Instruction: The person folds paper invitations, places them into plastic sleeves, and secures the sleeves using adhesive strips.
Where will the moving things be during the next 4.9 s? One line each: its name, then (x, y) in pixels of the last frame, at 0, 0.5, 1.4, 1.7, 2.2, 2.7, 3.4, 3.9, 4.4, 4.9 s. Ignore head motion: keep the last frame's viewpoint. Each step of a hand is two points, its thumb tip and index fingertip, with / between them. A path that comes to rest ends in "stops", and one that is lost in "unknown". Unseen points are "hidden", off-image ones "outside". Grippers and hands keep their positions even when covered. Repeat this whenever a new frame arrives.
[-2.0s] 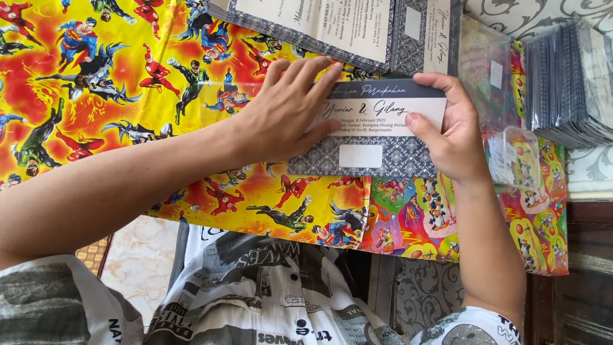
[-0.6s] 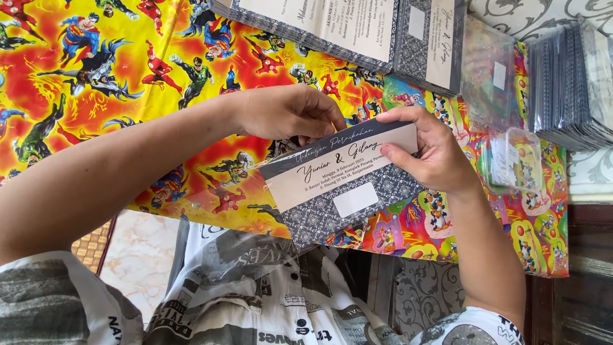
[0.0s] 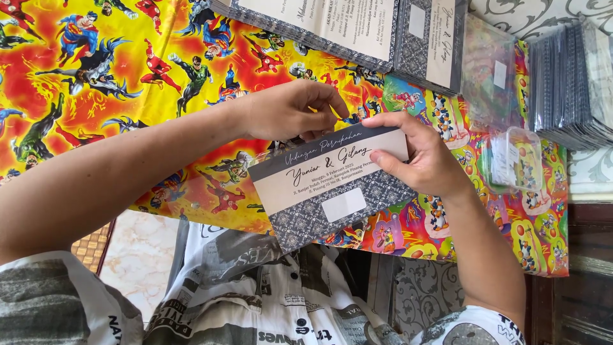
folded navy and cream invitation: (334, 182) (352, 147) (336, 155) (354, 123) (352, 121) (340, 127) (345, 127) (323, 165) (318, 154) (318, 153)
clear plastic sleeve: (292, 196) (264, 163) (268, 167) (288, 115) (292, 103) (309, 118) (322, 146) (315, 189) (308, 177) (309, 176)
left hand: (334, 120)/(345, 119) (318, 133)/(304, 128) (324, 136)/(324, 122) (333, 178)/(357, 61) (333, 178)/(366, 75) (329, 184)/(370, 86) (343, 112)/(366, 128) (340, 154)/(342, 148) (341, 145)/(351, 137) (337, 142)/(346, 134)
right hand: (376, 158)/(369, 126) (392, 128)/(399, 94) (379, 140)/(378, 97) (400, 118)/(410, 74) (397, 119)/(417, 75) (388, 124)/(402, 74) (359, 161)/(377, 113) (363, 139)/(356, 132) (356, 154)/(350, 145) (381, 137)/(369, 115)

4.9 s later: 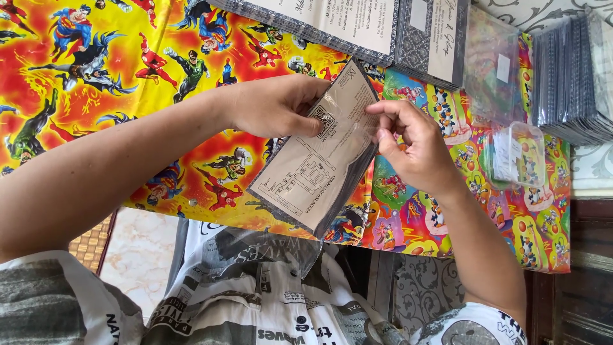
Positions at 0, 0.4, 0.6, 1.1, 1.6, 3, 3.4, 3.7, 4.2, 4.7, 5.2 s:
folded navy and cream invitation: (318, 149) (319, 147) (318, 152) (314, 153) (314, 157) (356, 142) (384, 88) (381, 127) (329, 125) (309, 124) (301, 122)
clear plastic sleeve: (308, 172) (309, 171) (308, 175) (305, 176) (307, 178) (358, 140) (389, 88) (386, 126) (337, 125) (316, 124) (308, 122)
left hand: (337, 138)/(346, 130) (333, 132)/(343, 128) (332, 138)/(341, 133) (336, 139)/(338, 133) (338, 146)/(338, 137) (324, 162)/(351, 148) (336, 79)/(354, 65) (322, 87)/(342, 104) (298, 149)/(320, 102) (291, 145)/(315, 93) (281, 142)/(308, 92)
right hand: (381, 133)/(370, 110) (385, 126)/(371, 114) (379, 126)/(371, 122) (366, 131)/(365, 116) (367, 121)/(368, 122) (471, 100)/(473, 99) (493, 105)/(494, 105) (460, 83)/(477, 87) (438, 76)/(427, 81) (372, 121)/(367, 110) (376, 126)/(376, 116)

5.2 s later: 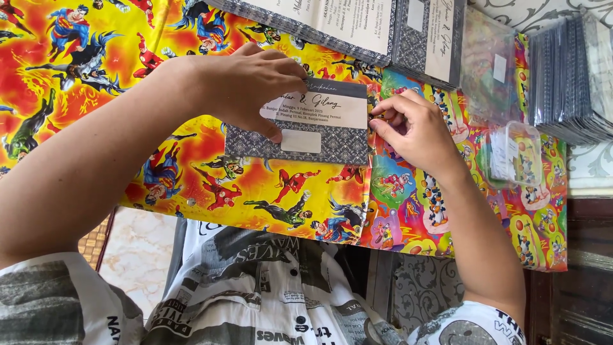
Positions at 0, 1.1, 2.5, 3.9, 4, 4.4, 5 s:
folded navy and cream invitation: (299, 121) (280, 111) (275, 114) (275, 111) (275, 111) (274, 110) (289, 112)
clear plastic sleeve: (306, 121) (285, 111) (281, 114) (281, 111) (280, 112) (280, 111) (294, 112)
small white paper label: hidden (513, 148) (363, 118) (348, 139) (328, 129) (243, 86) (258, 83)
left hand: (279, 141)/(307, 91) (306, 163)/(341, 126) (328, 162)/(342, 143) (328, 139)/(339, 141) (329, 138)/(340, 140) (331, 124)/(349, 110) (319, 152)/(339, 110)
right hand: (374, 124)/(374, 115) (502, 155)/(515, 135) (374, 116)/(362, 114) (357, 138)/(371, 146) (349, 141)/(350, 134) (352, 138)/(356, 130) (370, 120)/(367, 112)

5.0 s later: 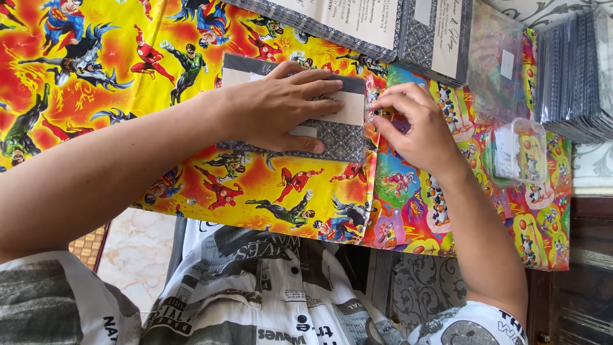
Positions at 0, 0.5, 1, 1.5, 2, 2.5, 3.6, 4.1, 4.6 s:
folded navy and cream invitation: (292, 108) (293, 110) (290, 109) (290, 112) (290, 127) (435, 36) hidden hidden hidden
clear plastic sleeve: (297, 108) (293, 110) (290, 109) (290, 112) (290, 127) (434, 36) hidden hidden hidden
left hand: (323, 150)/(343, 106) (317, 154)/(350, 110) (328, 166)/(344, 106) (328, 173)/(350, 114) (322, 155)/(347, 96) (344, 114)/(365, 42) (326, 116)/(344, 60) unknown
right hand: (374, 117)/(371, 108) (344, 166)/(344, 132) (344, 170)/(340, 166) (379, 110)/(372, 92) (347, 148)/(359, 98) (475, 65)/(506, 44) (451, 69)/(455, 54) (447, 70)/(452, 51) (438, 69)/(472, 42)

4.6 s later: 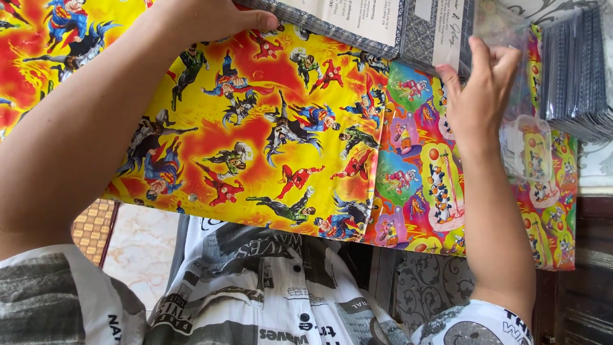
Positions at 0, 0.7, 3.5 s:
left hand: (276, 26)/(245, 4) (269, 14)/(237, 4) unknown
right hand: (440, 66)/(474, 38) (396, 72)/(405, 40) (393, 80)/(390, 48)

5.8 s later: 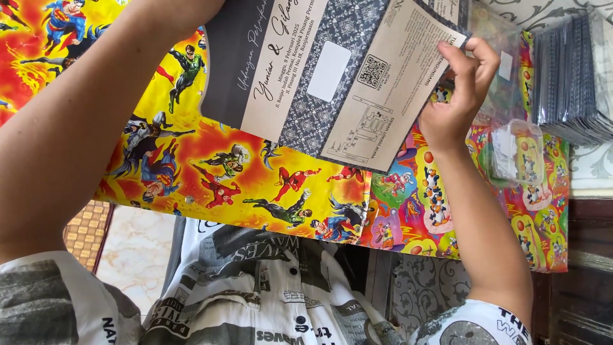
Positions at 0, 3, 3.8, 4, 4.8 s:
unfolded navy and cream invitation sheet: (330, 72) (403, 15) (407, 13) (411, 11) (413, 21)
right hand: (418, 70)/(441, 46) (459, 84)/(482, 75) (458, 75)/(494, 48) (468, 70)/(504, 48) (468, 74)/(484, 70)

